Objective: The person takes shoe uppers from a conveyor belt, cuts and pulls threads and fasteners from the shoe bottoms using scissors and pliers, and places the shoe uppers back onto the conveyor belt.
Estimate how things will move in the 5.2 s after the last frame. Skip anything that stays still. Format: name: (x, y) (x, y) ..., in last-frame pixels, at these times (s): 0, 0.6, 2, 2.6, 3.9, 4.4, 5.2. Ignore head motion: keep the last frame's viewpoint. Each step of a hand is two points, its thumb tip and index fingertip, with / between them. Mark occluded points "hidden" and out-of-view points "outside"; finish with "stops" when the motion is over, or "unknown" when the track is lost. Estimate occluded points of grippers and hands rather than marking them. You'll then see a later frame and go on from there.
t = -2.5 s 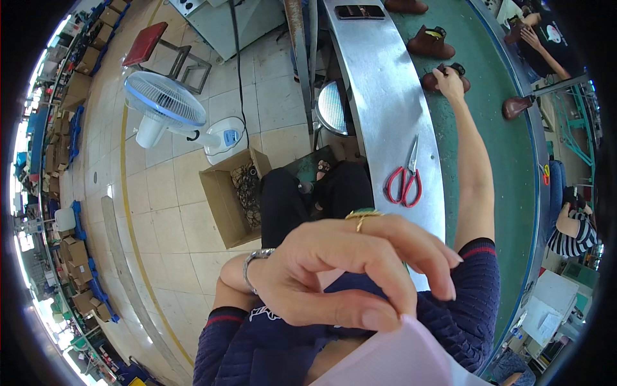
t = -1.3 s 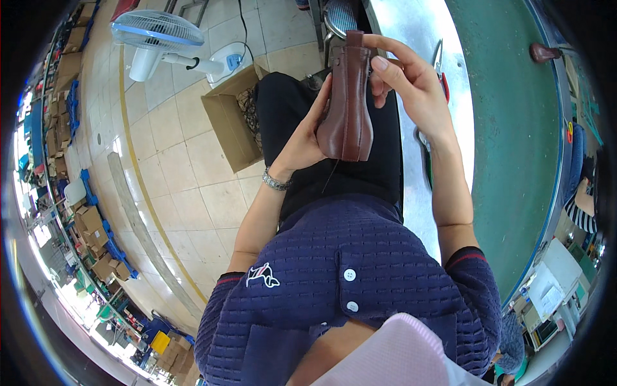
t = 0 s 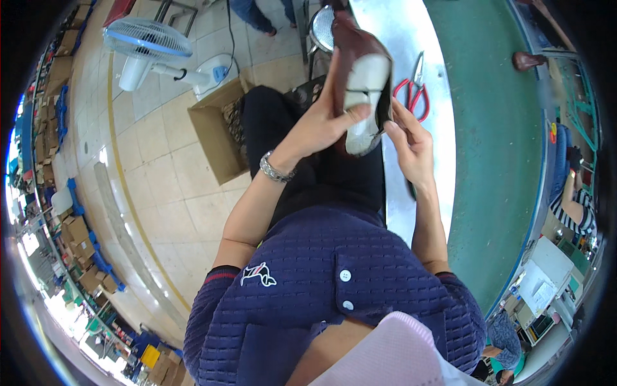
brown leather boot upper on a last: (362, 87) (423, 146) (384, 98) (382, 105) (326, 165) (329, 171) (325, 159)
green-handled lasting pliers: (412, 187) (412, 187) (412, 187) (412, 187) (363, 193) (365, 190) (359, 185)
left hand: (371, 111)/(336, 53) (439, 165)/(435, 115) (375, 82)/(394, 56) (405, 79)/(401, 66) (331, 140)/(332, 136) (338, 147)/(332, 144) (317, 123)/(320, 143)
right hand: (389, 124)/(390, 97) (445, 173)/(443, 154) (372, 147)/(406, 106) (379, 152)/(402, 119) (351, 179)/(353, 187) (349, 188)/(362, 184) (347, 167)/(351, 178)

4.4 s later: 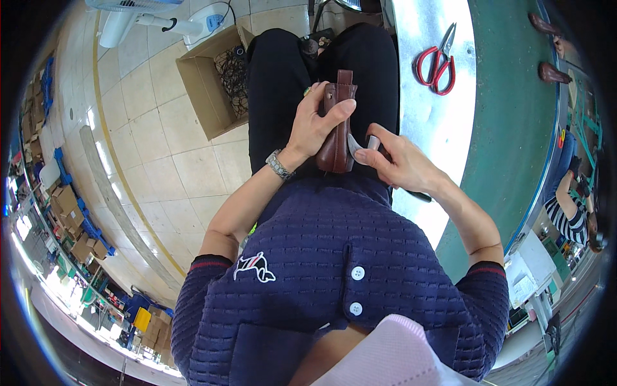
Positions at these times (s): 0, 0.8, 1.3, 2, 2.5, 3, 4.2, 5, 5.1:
brown leather boot upper on a last: (336, 130) (334, 116) (333, 99) (296, 85) (322, 85) (330, 93) (340, 94) (333, 91) (330, 93)
green-handled lasting pliers: (380, 160) (373, 154) (374, 142) (420, 168) (420, 144) (351, 69) (351, 57) (322, 23) (305, 6)
black fastening band: hidden hidden hidden (288, 66) (317, 52) (336, 66) (339, 70) (333, 63) (329, 64)
left hand: (351, 106)/(342, 101) (329, 76)/(329, 98) (328, 89)/(326, 62) (287, 73)/(285, 52) (308, 59)/(298, 49) (327, 50)/(315, 24) (331, 46)/(330, 29) (322, 34)/(321, 25) (319, 37)/(318, 27)
right hand: (359, 153)/(371, 150) (359, 129)/(361, 141) (358, 121)/(360, 125) (409, 161)/(407, 158) (421, 143)/(421, 126) (375, 92)/(374, 63) (379, 95)/(378, 51) (373, 59)/(353, 17) (371, 51)/(346, 2)

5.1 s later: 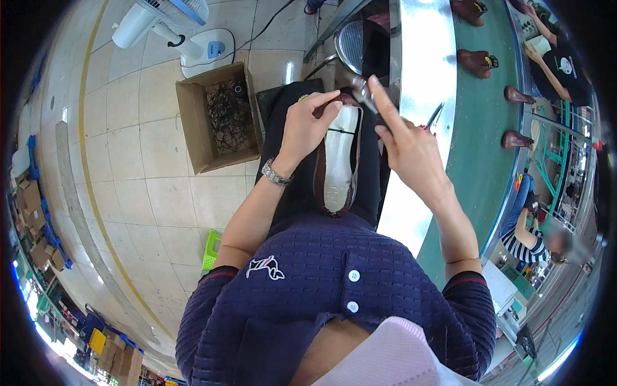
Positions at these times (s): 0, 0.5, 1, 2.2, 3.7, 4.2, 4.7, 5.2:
brown leather boot upper on a last: (337, 157) (334, 155) (324, 152) (336, 156) (334, 148) (323, 144) (379, 109) (368, 114)
green-handled lasting pliers: (369, 102) (395, 109) (403, 119) (372, 140) (360, 114) (405, 149) (445, 167) (436, 172)
left hand: (339, 106)/(338, 94) (337, 109)/(336, 93) (341, 139)/(321, 95) (350, 135)/(328, 96) (350, 130)/(322, 91) (349, 164)/(332, 116) (376, 165)/(398, 93) unknown
right hand: (383, 131)/(378, 89) (382, 126)/(394, 86) (393, 136)/(408, 97) (369, 148)/(363, 118) (368, 129)/(357, 88) (386, 154)/(398, 121) (384, 174)/(422, 142) (372, 179)/(410, 148)

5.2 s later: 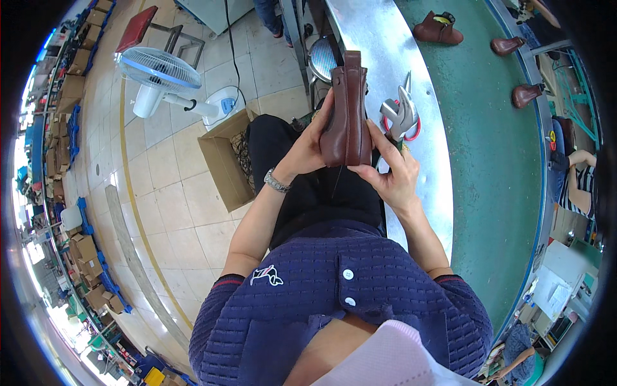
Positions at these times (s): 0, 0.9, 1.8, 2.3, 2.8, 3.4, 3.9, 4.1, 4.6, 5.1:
brown leather boot upper on a last: (347, 116) (281, 168) (335, 155) (334, 153) (323, 152) (311, 155) (310, 152) (297, 152) (330, 134) (330, 134)
green-handled lasting pliers: (400, 133) (436, 182) (436, 182) (436, 182) (435, 175) (434, 169) (416, 168) (412, 177) (416, 188) (408, 182)
red-handled scissors: (404, 114) (408, 111) (348, 181) (346, 184) (403, 119) (397, 112) stops
black fastening band: hidden (261, 151) (312, 129) (309, 127) hidden hidden hidden hidden hidden hidden
right hand: (349, 169)/(371, 124) (409, 137)/(422, 127) (386, 175)/(351, 202) (355, 185)/(363, 209) (404, 132)/(415, 122) (424, 182)/(444, 167) (419, 160)/(415, 164) (412, 168)/(409, 171) (409, 180)/(408, 188) (392, 181)/(398, 190)

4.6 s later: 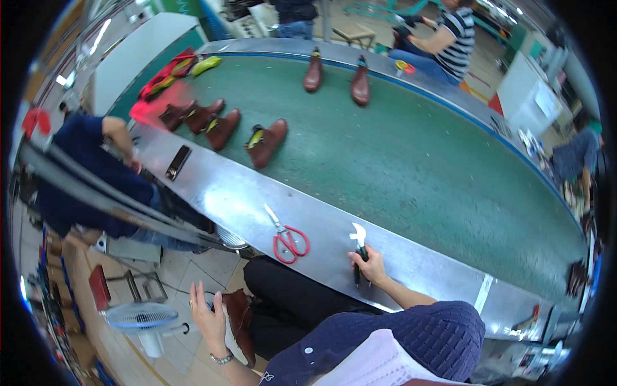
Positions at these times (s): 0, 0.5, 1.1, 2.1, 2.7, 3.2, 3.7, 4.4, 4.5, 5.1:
brown leather boot upper on a last: (239, 323) (239, 323) (239, 323) (239, 323) (239, 323) (239, 323) (239, 323) (230, 319) (235, 329) (252, 321)
green-handled lasting pliers: (361, 252) (348, 259) (346, 261) (344, 261) (341, 261) (339, 259) (349, 252) (225, 347) (241, 327) (252, 304)
left hand: (217, 296)/(199, 283) (286, 367)/(265, 362) (337, 308)/(352, 291) outside outside unknown
right hand: (350, 255)/(357, 258) (337, 271)/(351, 268) (335, 271)/(349, 270) (334, 271)/(348, 269) (331, 271)/(344, 270) (328, 270)/(338, 265) (339, 259)/(346, 260) (254, 362)/(216, 343) (268, 341)/(234, 322) (265, 321)/(243, 324)

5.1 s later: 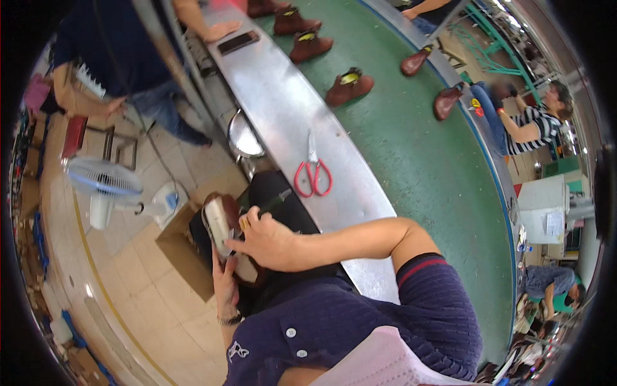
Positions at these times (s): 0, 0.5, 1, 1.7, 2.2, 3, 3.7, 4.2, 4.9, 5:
brown leather boot upper on a last: (227, 234) (253, 234) (264, 233) (248, 242) (250, 244) (277, 217) (273, 178) (270, 191) stops
green-handled lasting pliers: (253, 220) (255, 245) (216, 220) (202, 237) (218, 235) (289, 213) (312, 183) (306, 184) (295, 164) (294, 157)
left hand: (233, 258)/(217, 240) (223, 230)/(249, 216) (244, 225)/(241, 208) (234, 237)/(235, 223) (240, 249)/(242, 233) (308, 272)/(293, 250) (268, 161)/(261, 164) (281, 198)/(262, 170) (280, 198)/(270, 177) (280, 199)/(269, 177)
right hand: (253, 245)/(225, 236) (284, 247)/(249, 238) (246, 204)/(206, 216) (252, 230)/(203, 234) (260, 236)/(213, 233) (303, 225)/(275, 188) (307, 193)/(300, 167) (308, 199)/(298, 168) (301, 173)/(286, 145) (299, 167)/(287, 138)

